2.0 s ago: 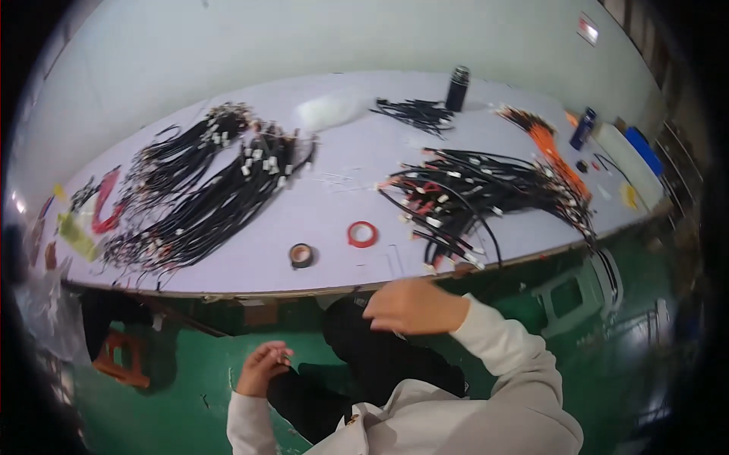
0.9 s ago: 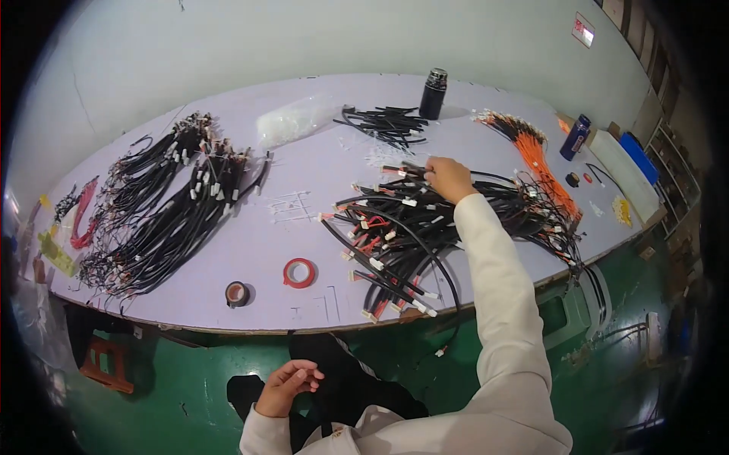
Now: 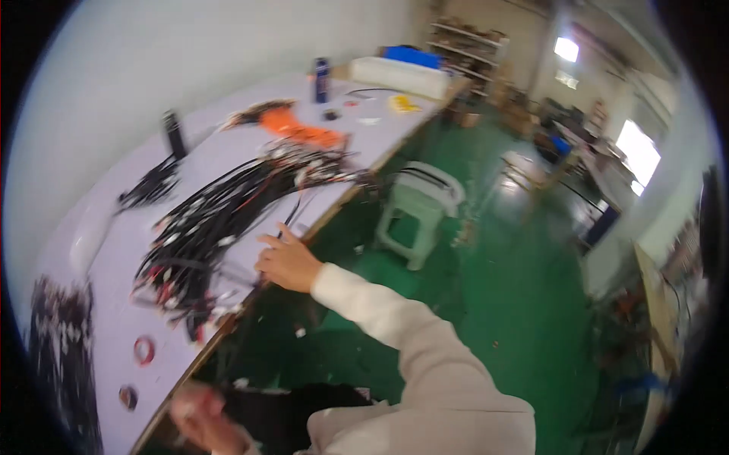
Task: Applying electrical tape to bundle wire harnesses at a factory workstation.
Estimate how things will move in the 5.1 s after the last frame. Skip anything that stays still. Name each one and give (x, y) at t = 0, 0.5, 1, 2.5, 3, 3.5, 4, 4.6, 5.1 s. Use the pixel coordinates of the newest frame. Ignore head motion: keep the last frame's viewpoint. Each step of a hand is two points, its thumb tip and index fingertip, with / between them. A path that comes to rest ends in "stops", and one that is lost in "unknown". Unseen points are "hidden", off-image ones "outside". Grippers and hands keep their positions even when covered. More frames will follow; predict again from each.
black wire harness with white connectors: (285, 225) (313, 294) outside outside outside outside outside (227, 423) (233, 436)
right hand: (271, 278)/(260, 269) (306, 359)/(306, 349) (205, 450)/(200, 447) outside outside outside outside (143, 363)/(153, 375) (157, 265)/(169, 275)

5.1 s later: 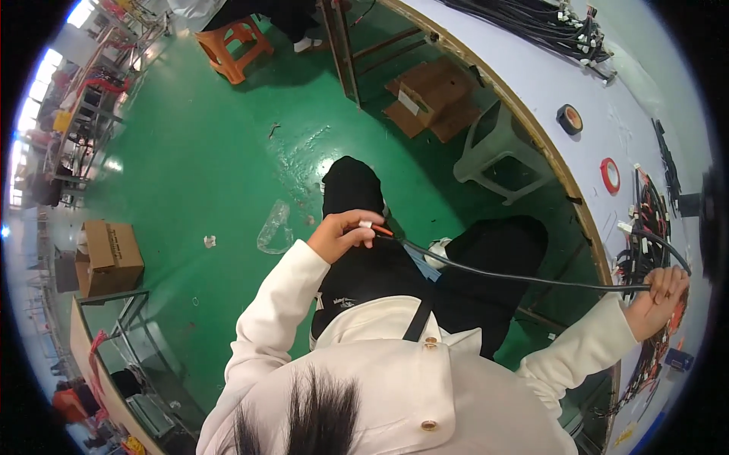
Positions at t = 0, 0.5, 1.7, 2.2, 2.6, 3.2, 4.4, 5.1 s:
black wire harness with white connectors: (535, 280) (487, 226) (487, 240) (478, 238) (477, 229) (487, 248) (523, 235) (510, 216)
left hand: (369, 233)/(381, 220) (272, 218)/(279, 221) (314, 248)/(311, 244) (303, 238)/(299, 226) (270, 214)/(269, 205) (292, 220)/(293, 215) (516, 244)/(524, 244) (506, 220)/(514, 233)
right hand: (686, 277)/(677, 286) (619, 205)/(606, 207) (614, 213)/(597, 186) (602, 209)/(586, 197) (598, 217)/(582, 215) (558, 208)/(539, 198) (538, 232)/(527, 240) (582, 132)/(594, 102)

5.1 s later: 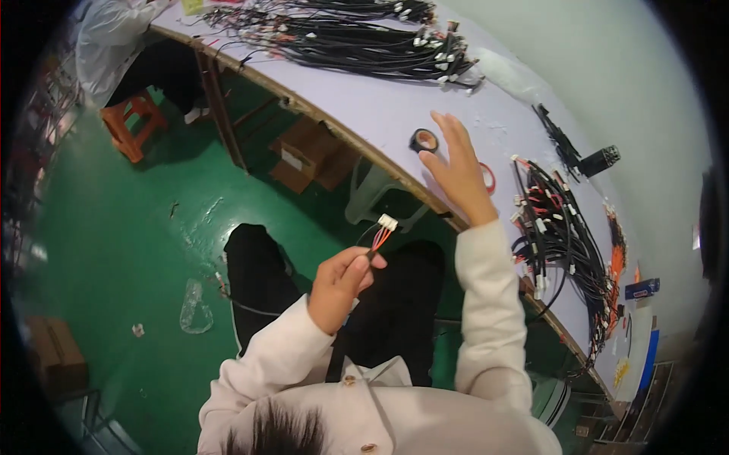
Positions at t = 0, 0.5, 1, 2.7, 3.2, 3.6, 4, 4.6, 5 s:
black wire harness with white connectors: (371, 253) (367, 277) (381, 314) (359, 299) (360, 308) (355, 300) (356, 302) (357, 305) (287, 252)
black electrical tape roll: (424, 141) (389, 293) (375, 308) (352, 278) (357, 298) (366, 316) (353, 289) (366, 313) (401, 244)
left hand: (367, 257)/(382, 265) (360, 282)/(362, 250) (375, 318)/(371, 279) (352, 308)/(343, 303) (352, 312)/(348, 311) (344, 305)/(341, 298) (345, 309)/(340, 306) (347, 310)/(343, 303) (287, 258)/(295, 250)
right hand: (432, 150)/(439, 118) (395, 289)/(382, 283) (387, 321)/(362, 302) (432, 307)/(407, 283) (365, 319)/(350, 282) (367, 331)/(358, 308) (381, 318)/(357, 313) (360, 318)/(357, 307) (382, 342)/(381, 345)

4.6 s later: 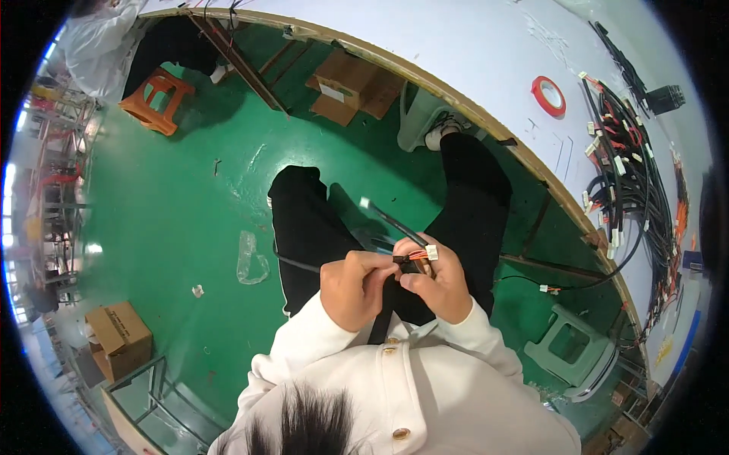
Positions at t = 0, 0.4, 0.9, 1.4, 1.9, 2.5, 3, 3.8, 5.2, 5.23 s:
black wire harness with white connectors: (400, 259) (317, 198) (367, 200) (380, 210) (404, 248) (419, 243) (431, 233) (398, 212) (409, 274) (408, 274)
black electrical tape roll: (411, 267) (453, 180) (494, 68) (502, 69) stops
red electrical tape roll: (548, 96) (548, 96) (548, 96) (548, 96) (548, 96) (548, 96) (548, 96) (540, 105) (412, 261) (412, 261)
left hand: (389, 264)/(382, 258) (317, 206)/(328, 195) (354, 192)/(383, 201) (395, 223)/(404, 244) (381, 243)/(372, 218) (408, 253)/(413, 233) (411, 254)/(417, 225) (389, 231)/(397, 215) (407, 287)/(398, 231) (407, 287)/(398, 231)
right hand: (405, 273)/(401, 259) (423, 314)/(423, 316) (482, 73)/(494, 55) (420, 215)/(404, 209) (448, 221)/(424, 223) (452, 227)/(432, 222) (461, 217)/(441, 217) (539, 122)/(537, 88) (417, 291)/(405, 251) (417, 292)/(405, 252)

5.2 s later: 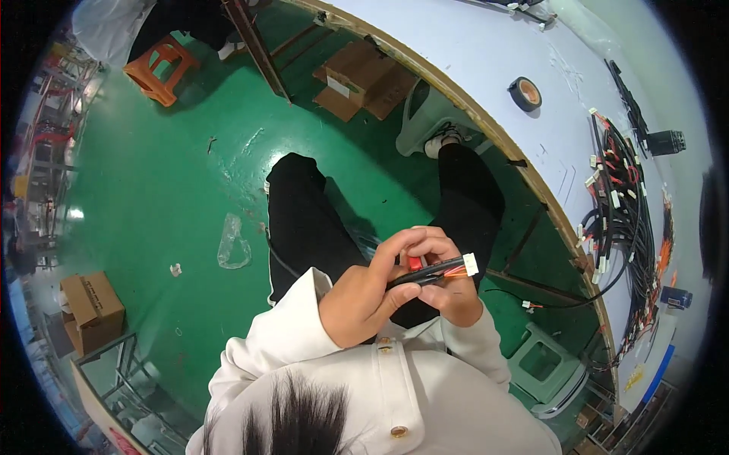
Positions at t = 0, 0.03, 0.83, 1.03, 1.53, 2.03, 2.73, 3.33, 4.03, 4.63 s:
black wire harness with white connectors: (415, 275) (414, 275) (422, 272) (423, 265) (429, 249) (404, 263) (414, 263) (418, 266) (426, 265) (393, 229)
red electrical tape roll: (415, 263) (414, 263) (426, 285) (424, 287) (423, 280) (428, 276) (440, 231) (429, 222) (404, 244) hidden
left hand: (412, 288)/(409, 232) (412, 288)/(409, 232) (414, 287)/(409, 259) (412, 279)/(407, 262) (401, 266)/(398, 254) (403, 273)/(400, 265) (404, 272)/(398, 265) (390, 284)/(401, 280) (401, 275)/(394, 270) (373, 237)/(367, 235)
right hand: (418, 293)/(411, 252) (418, 294)/(411, 253) (426, 306)/(419, 258) (428, 310)/(425, 246) (417, 310)/(462, 246) (425, 284)/(433, 271) (423, 270)/(434, 246) (418, 265)/(424, 244) (436, 299)/(422, 209) (391, 246)/(395, 237)

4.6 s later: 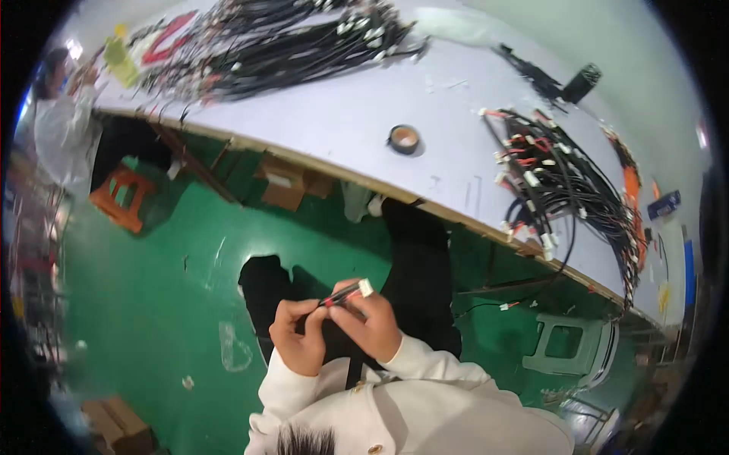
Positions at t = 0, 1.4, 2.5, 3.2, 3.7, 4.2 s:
black wire harness with white connectors: (336, 298) (313, 271) (350, 299) stops
white zip tie: hidden hidden (340, 304) (365, 329) (349, 316) (353, 314)
left hand: (323, 309)/(317, 309) (296, 276)/(309, 264) (334, 313)/(345, 297) stops
right hand: (338, 311)/(339, 303) (438, 66)/(439, 69) (367, 315)/(359, 314) (379, 331)/(364, 328) (359, 324)/(360, 321) (361, 322)/(368, 322)

